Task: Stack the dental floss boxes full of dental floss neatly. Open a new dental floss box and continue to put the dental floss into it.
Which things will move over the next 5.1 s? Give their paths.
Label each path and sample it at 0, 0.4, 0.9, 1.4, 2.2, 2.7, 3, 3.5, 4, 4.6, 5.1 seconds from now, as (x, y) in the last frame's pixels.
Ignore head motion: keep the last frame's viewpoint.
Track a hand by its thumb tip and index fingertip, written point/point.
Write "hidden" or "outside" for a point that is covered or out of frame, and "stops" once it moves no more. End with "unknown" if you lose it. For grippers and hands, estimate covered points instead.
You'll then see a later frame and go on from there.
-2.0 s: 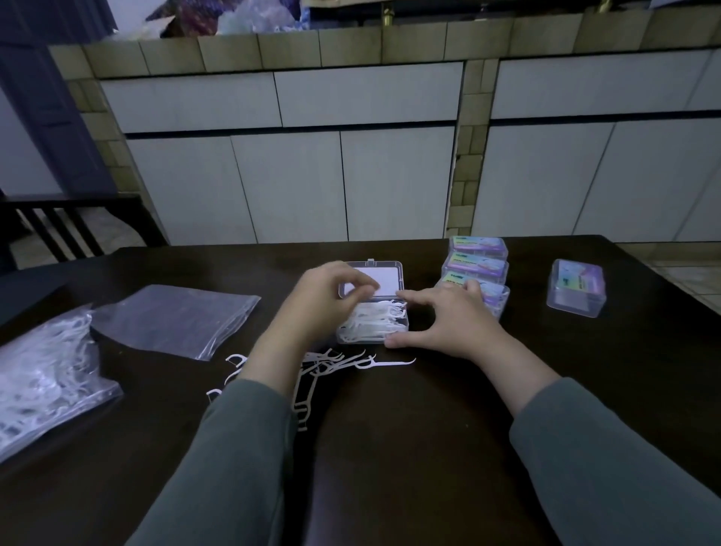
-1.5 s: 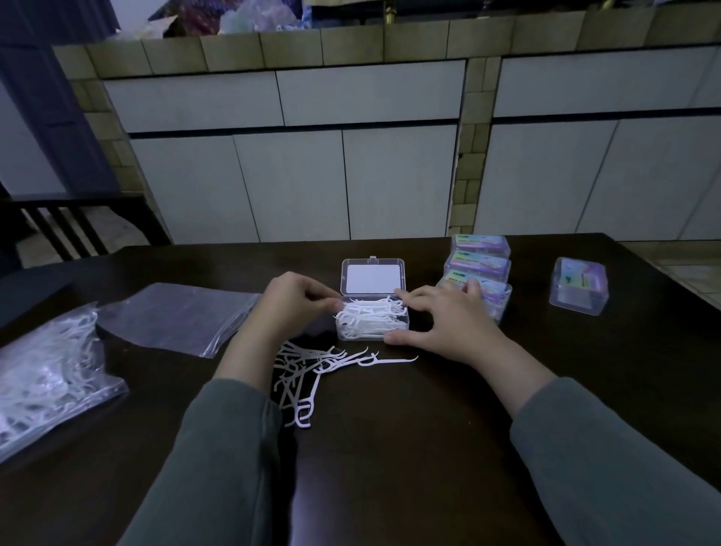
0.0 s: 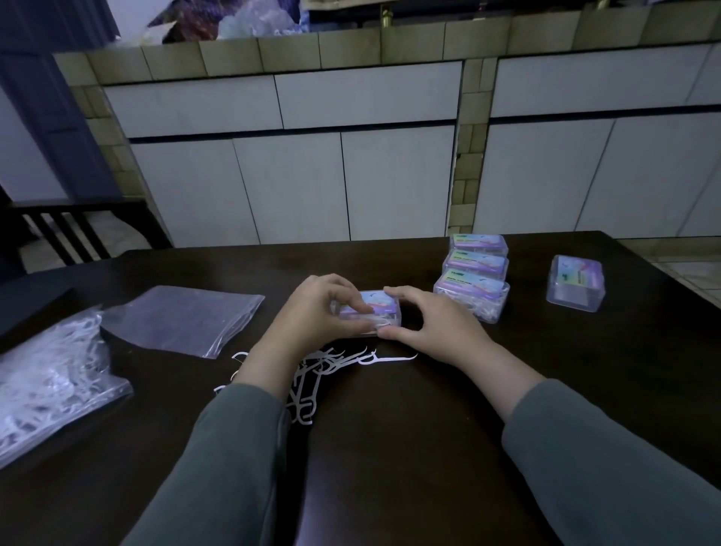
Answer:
clear floss box full of picks: (370, 312) (368, 311) (373, 310) (355, 295) (319, 289) stops
clear floss box full of picks: (471, 295) (471, 295) (464, 294) (414, 285) (382, 276) stops
clear hinged floss box with purple label: (474, 266) (474, 266) (474, 266) (474, 266) (475, 269) (461, 284) (464, 303) (431, 329) (431, 325) (429, 327) (422, 325)
left hand: (378, 325)/(372, 315) (373, 318)/(367, 307) (380, 322)/(380, 302) (363, 301)/(362, 282) (449, 319)/(436, 286) (450, 325)/(437, 306) (448, 326)/(440, 315) (436, 344)/(430, 305) (437, 333)/(426, 307) (438, 312)/(425, 302) (389, 282)/(377, 267)
right hand: (377, 327)/(385, 280) (378, 327)/(385, 279) (420, 308)/(434, 265) (422, 299)/(401, 265) (450, 278)/(456, 249) (464, 294)/(454, 264) (468, 315)/(456, 284) (433, 340)/(427, 295) (432, 343)/(431, 289) (436, 346)/(443, 283) (425, 349)/(448, 278)

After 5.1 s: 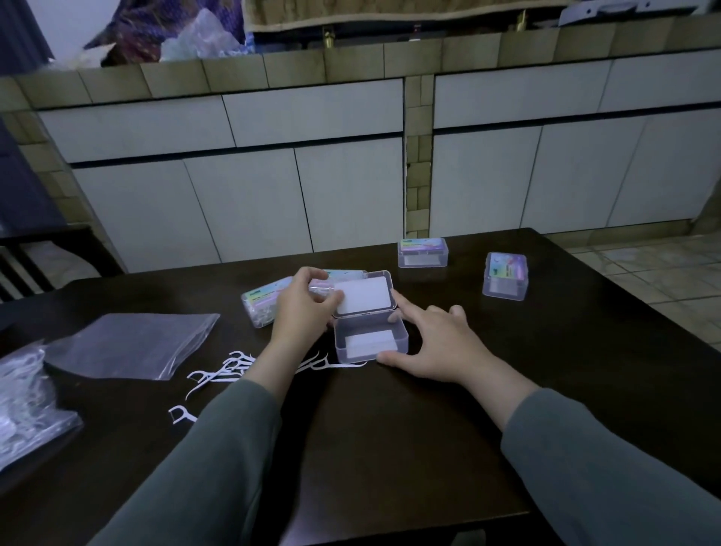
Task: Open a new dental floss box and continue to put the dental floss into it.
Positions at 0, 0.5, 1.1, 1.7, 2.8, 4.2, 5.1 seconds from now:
bunch of white floss picks: (237, 367) (237, 367) (237, 367) (238, 385) (234, 377) (233, 370) (343, 279)
left hand: (339, 289)/(327, 276) (339, 292)/(331, 280) (233, 369)/(252, 354) (213, 386)/(230, 354) (247, 393)/(243, 350) (229, 365)/(232, 358) (345, 281)/(346, 276)
right hand: (373, 348)/(391, 281) (370, 352)/(391, 285) (295, 378)/(285, 353) (308, 351)/(286, 341) (256, 380)/(284, 351) (286, 340)/(286, 335) (357, 325)/(356, 303)

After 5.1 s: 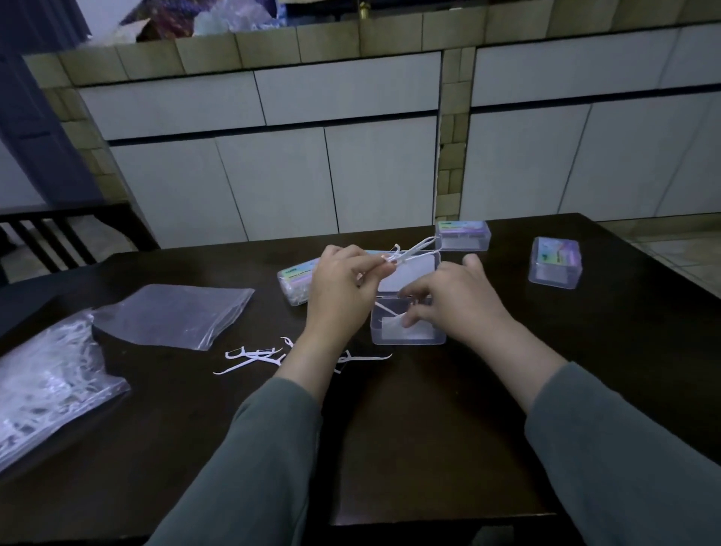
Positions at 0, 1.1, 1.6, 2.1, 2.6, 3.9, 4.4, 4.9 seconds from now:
bunch of white floss picks: (394, 257) (405, 314) (411, 326) (407, 326) (388, 331) stops
left hand: (387, 261)/(387, 256) (390, 286)/(390, 279) (417, 307)/(414, 296) (391, 311)/(390, 307) (385, 303)/(390, 301) (268, 360)/(285, 342) (274, 357)/(284, 341) (269, 361)/(265, 359)
right hand: (398, 308)/(395, 284) (403, 337)/(414, 286) (404, 337)/(412, 286) (404, 337)/(414, 286) (398, 334)/(415, 278) (310, 357)/(318, 334) (306, 355)/(315, 337) (313, 345)/(316, 336)

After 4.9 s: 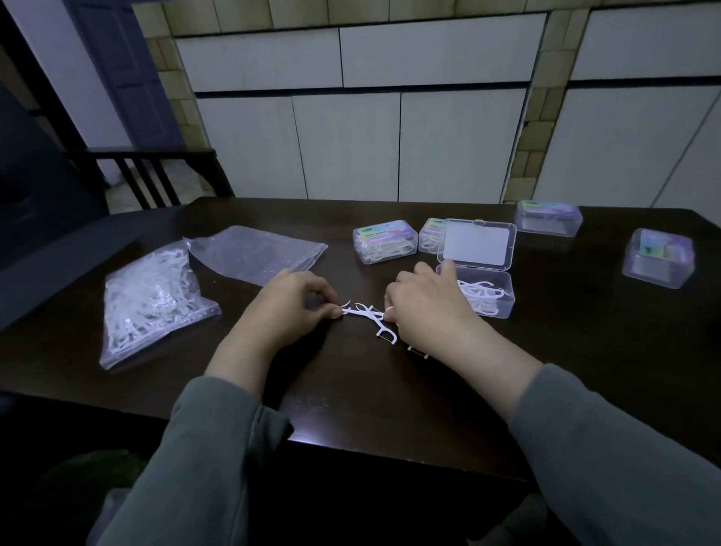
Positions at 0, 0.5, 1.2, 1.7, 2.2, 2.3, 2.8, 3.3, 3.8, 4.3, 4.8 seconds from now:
white floss pick: (347, 310) (356, 305) (479, 210) (501, 282) (497, 282) (497, 277) (477, 291) hidden hidden hidden hidden
white floss pick: (377, 312) (384, 294) (470, 287) hidden hidden hidden hidden hidden hidden hidden hidden
white floss pick: (335, 306) (335, 306) (335, 306) (335, 306) (335, 306) (335, 306) (335, 306) (338, 309) (341, 311) (348, 310) (389, 279)
pair of white floss picks: (394, 337) (394, 337) (394, 337) (394, 337) (394, 337) (394, 337) (394, 337) (394, 337) (383, 326) (383, 320) (437, 267)
left hand: (342, 309)/(340, 307) (342, 300)/(340, 307) (466, 231)/(468, 234) (466, 279)/(467, 277) (497, 275)/(500, 275) (493, 271)/(497, 273) (463, 282)/(469, 284) (377, 291)/(382, 288) (327, 308)/(328, 316) (337, 301)/(321, 300) (372, 271)/(365, 272)
right hand: (386, 301)/(387, 295) (395, 278)/(393, 278) (471, 279)/(481, 261) (480, 301)/(497, 263) (474, 305)/(486, 266) (474, 304)/(487, 265) (472, 304)/(489, 264) (405, 315)/(423, 303) (398, 320)/(402, 306) (404, 318)/(408, 306) (447, 263)/(450, 266)

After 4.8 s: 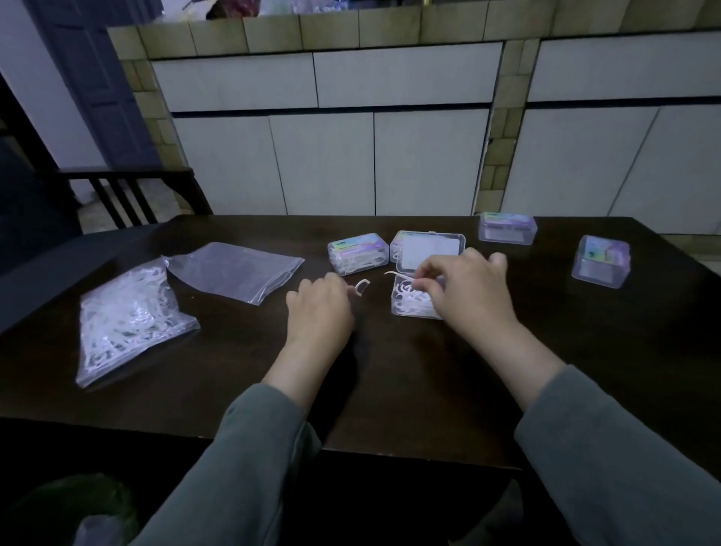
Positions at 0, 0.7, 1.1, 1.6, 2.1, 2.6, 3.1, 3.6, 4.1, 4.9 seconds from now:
white floss pick: (357, 288) (442, 274) (440, 292) hidden hidden hidden hidden hidden hidden hidden
clear zip bag of floss picks: (128, 317) (128, 317) (128, 317) (128, 317) (128, 317) (135, 307) (198, 318) (225, 315) (225, 317) (233, 301)
left hand: (345, 282)/(338, 283) (431, 270)/(433, 273) (428, 291)/(432, 289) (409, 280)/(414, 282) (202, 325)/(201, 309) (158, 331)/(158, 334) (249, 267)/(250, 292) (284, 275)/(279, 285) (295, 301)/(282, 314) (285, 269)/(288, 274)
right hand: (413, 272)/(416, 275) (429, 301)/(450, 254) (435, 303)/(454, 258) (427, 309)/(456, 256) (255, 330)/(256, 310) (183, 316)/(184, 310) (249, 264)/(253, 291) (279, 264)/(273, 277) (294, 282)/(303, 289) (283, 265)/(278, 270)

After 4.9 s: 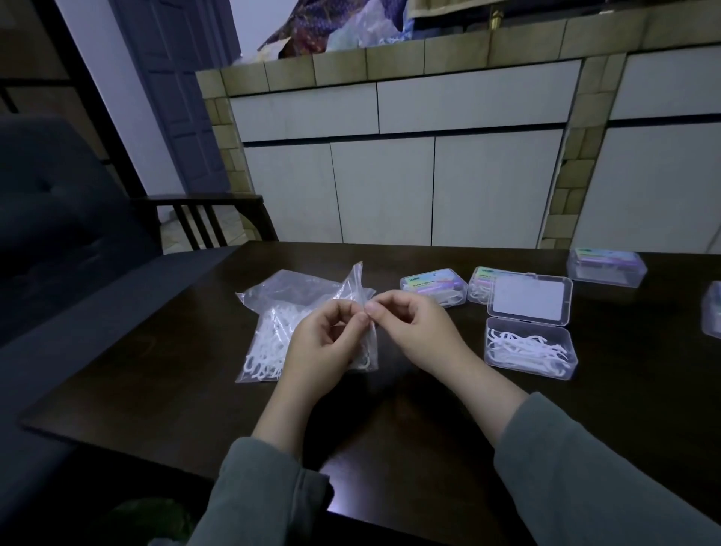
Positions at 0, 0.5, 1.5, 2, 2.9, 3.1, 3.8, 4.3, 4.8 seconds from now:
clear zip bag of floss picks: (306, 338) (336, 331) (373, 333) (365, 320) (315, 308) (315, 314) (320, 321) (311, 320) (313, 322)
large heap of white floss picks: hidden hidden hidden hidden (368, 356) (366, 359) (384, 347) (434, 351) (449, 353)
left hand: (367, 313)/(370, 319) (334, 310)/(335, 318) (311, 314)/(309, 335) (288, 275)/(285, 280) (248, 223)/(240, 225) (246, 243)/(241, 246) (225, 258)/(228, 254) (247, 262)/(250, 257) (245, 268)/(249, 259)
right hand: (364, 307)/(359, 312) (405, 310)/(410, 318) (429, 287)/(429, 294) (448, 302)/(440, 310) (362, 323)/(361, 329) (354, 329)/(346, 324) (378, 346)/(385, 314) (338, 338)/(329, 310) (357, 338)/(370, 318)

